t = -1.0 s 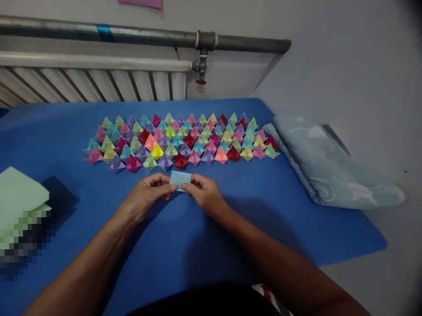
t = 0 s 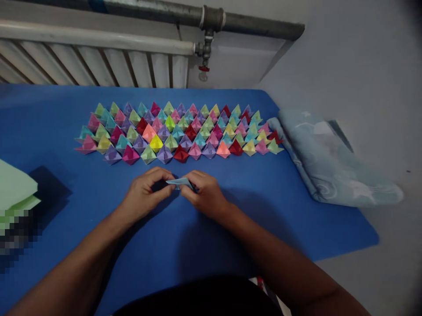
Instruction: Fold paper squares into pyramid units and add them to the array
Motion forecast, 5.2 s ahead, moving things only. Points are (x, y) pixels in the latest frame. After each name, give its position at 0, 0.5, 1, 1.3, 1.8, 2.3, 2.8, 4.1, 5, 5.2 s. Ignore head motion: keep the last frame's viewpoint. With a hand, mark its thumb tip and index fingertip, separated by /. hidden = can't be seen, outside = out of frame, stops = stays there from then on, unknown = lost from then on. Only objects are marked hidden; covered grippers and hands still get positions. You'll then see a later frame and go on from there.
light blue folded paper: (179, 183) (176, 184) (177, 188) (179, 193) (181, 190) (180, 189) (180, 187) stops
left hand: (175, 185)/(175, 185) (170, 188)/(174, 188) (173, 195)/(178, 196) (173, 195)/(181, 194) (173, 194)/(179, 194) (173, 193)/(182, 185) (175, 194)/(181, 190) (173, 187)/(172, 188) (173, 184)/(168, 188) (174, 184)/(168, 187)
right hand: (181, 185)/(184, 190) (177, 189)/(177, 188) (186, 200)/(177, 194) (188, 199)/(178, 196) (189, 194)/(182, 190) (189, 196)/(181, 191) (186, 194)/(182, 190) (187, 185)/(186, 189) stops

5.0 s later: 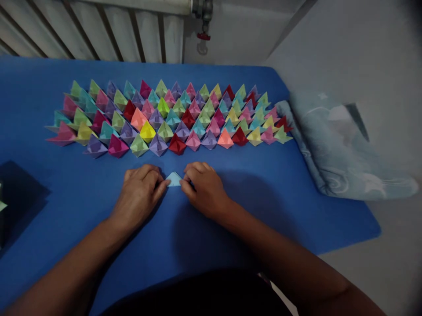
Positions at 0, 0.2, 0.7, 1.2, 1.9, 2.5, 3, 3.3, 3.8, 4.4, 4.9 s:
light blue folded paper: (174, 180) (173, 180) (174, 180) (169, 178) (172, 179) (177, 179) (173, 174) (163, 172) stops
left hand: (168, 180)/(162, 184) (169, 180)/(162, 182) (166, 196)/(178, 187) (163, 197)/(176, 185) (161, 202)/(175, 185) (170, 184)/(173, 178) (168, 179)/(172, 175) (162, 174)/(165, 168) (163, 171)/(164, 165) (161, 174)/(162, 166) (167, 177)/(158, 159)
right hand: (182, 179)/(184, 184) (182, 178)/(184, 183) (181, 179)/(185, 181) (174, 193)/(168, 177) (181, 202)/(178, 180) (183, 168)/(178, 171) (189, 155)/(186, 158) (175, 164)/(177, 163) (172, 171)/(165, 165) (172, 171)/(164, 169) (172, 169)/(171, 167)

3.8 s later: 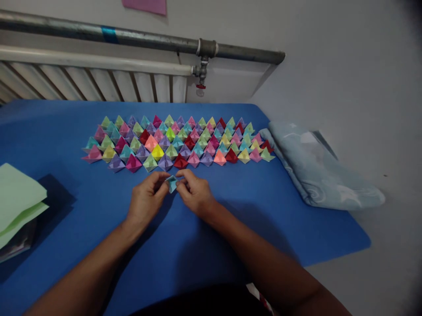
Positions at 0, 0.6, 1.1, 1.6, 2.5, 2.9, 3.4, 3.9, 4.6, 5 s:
light blue folded paper: (172, 183) (171, 183) (171, 180) (179, 183) (179, 183) (175, 178) (181, 192) (177, 182) (175, 196) (173, 203)
left hand: (171, 181)/(171, 178) (170, 183)/(170, 177) (175, 184)/(168, 172) (181, 188)/(175, 197) (177, 188)/(170, 199) (174, 183)/(166, 195) (181, 192)/(171, 202) (178, 186)/(171, 198) (175, 193)/(171, 189) (171, 200)/(171, 198)
right hand: (178, 182)/(172, 177) (178, 181)/(172, 180) (178, 179)/(178, 178) (180, 176)/(181, 182) (176, 179)/(179, 186) (173, 180)/(180, 191) (173, 180)/(179, 188) (179, 182)/(182, 174) (178, 192)/(178, 186) (177, 198)/(172, 201)

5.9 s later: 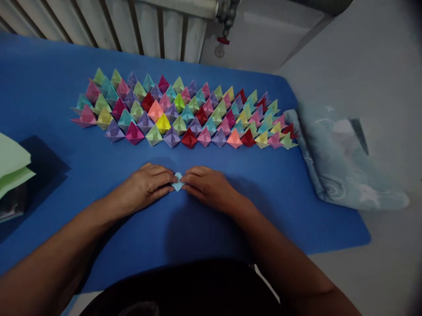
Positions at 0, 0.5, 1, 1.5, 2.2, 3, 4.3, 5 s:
left hand: (174, 187)/(178, 183) (173, 186)/(176, 183) (175, 184)/(175, 182) (175, 179)/(171, 183) (176, 176)/(169, 181) (176, 175)/(169, 178) (162, 192)/(170, 179) (162, 193)/(171, 184)
right hand: (183, 187)/(179, 183) (185, 184)/(182, 186) (185, 182)/(185, 185) (183, 179)/(185, 182) (183, 176)/(185, 181) (182, 174)/(191, 177) (179, 178)/(180, 179) (171, 179)/(180, 177)

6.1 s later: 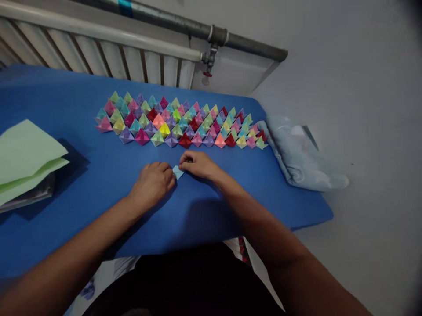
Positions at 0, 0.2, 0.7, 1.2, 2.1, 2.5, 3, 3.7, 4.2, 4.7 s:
light blue folded paper: (177, 172) (178, 172) (177, 172) (184, 158) (179, 171) stops
left hand: (173, 174)/(170, 178) (173, 167)/(174, 169) (177, 171)/(175, 167) (185, 162)/(179, 156) (178, 174)/(180, 172) (178, 171)/(178, 172) (176, 165)/(176, 171) (177, 166)/(175, 170) (177, 169)/(181, 170) (174, 177)/(182, 173)
right hand: (181, 166)/(181, 165) (187, 164)/(184, 160) (191, 160)/(188, 158) (183, 161)/(187, 165) (182, 175)/(180, 172) (183, 170)/(182, 172) (183, 167)/(184, 171) (184, 167)/(184, 170) (184, 165)/(185, 168) (184, 165)/(180, 166)

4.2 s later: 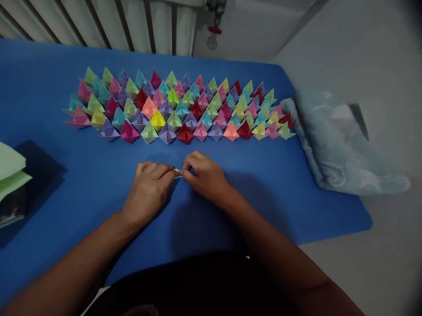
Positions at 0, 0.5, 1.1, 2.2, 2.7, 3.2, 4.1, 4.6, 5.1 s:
light blue folded paper: (177, 173) (177, 174) (171, 178) (172, 175) (174, 174) (179, 180) (188, 165) (187, 162) (186, 162)
left hand: (173, 177)/(179, 175) (170, 187)/(180, 179) (160, 191)/(171, 180) (161, 192)/(171, 182) (157, 190)/(169, 179) (171, 177)/(171, 175) (188, 161)/(188, 161) (179, 157)/(178, 160) (183, 160)/(185, 158)
right hand: (183, 169)/(184, 173) (182, 170)/(178, 171) (176, 177)/(173, 174) (178, 177)/(178, 173) (188, 166)/(188, 164) (193, 166)/(196, 165) (191, 164)/(189, 166) stops

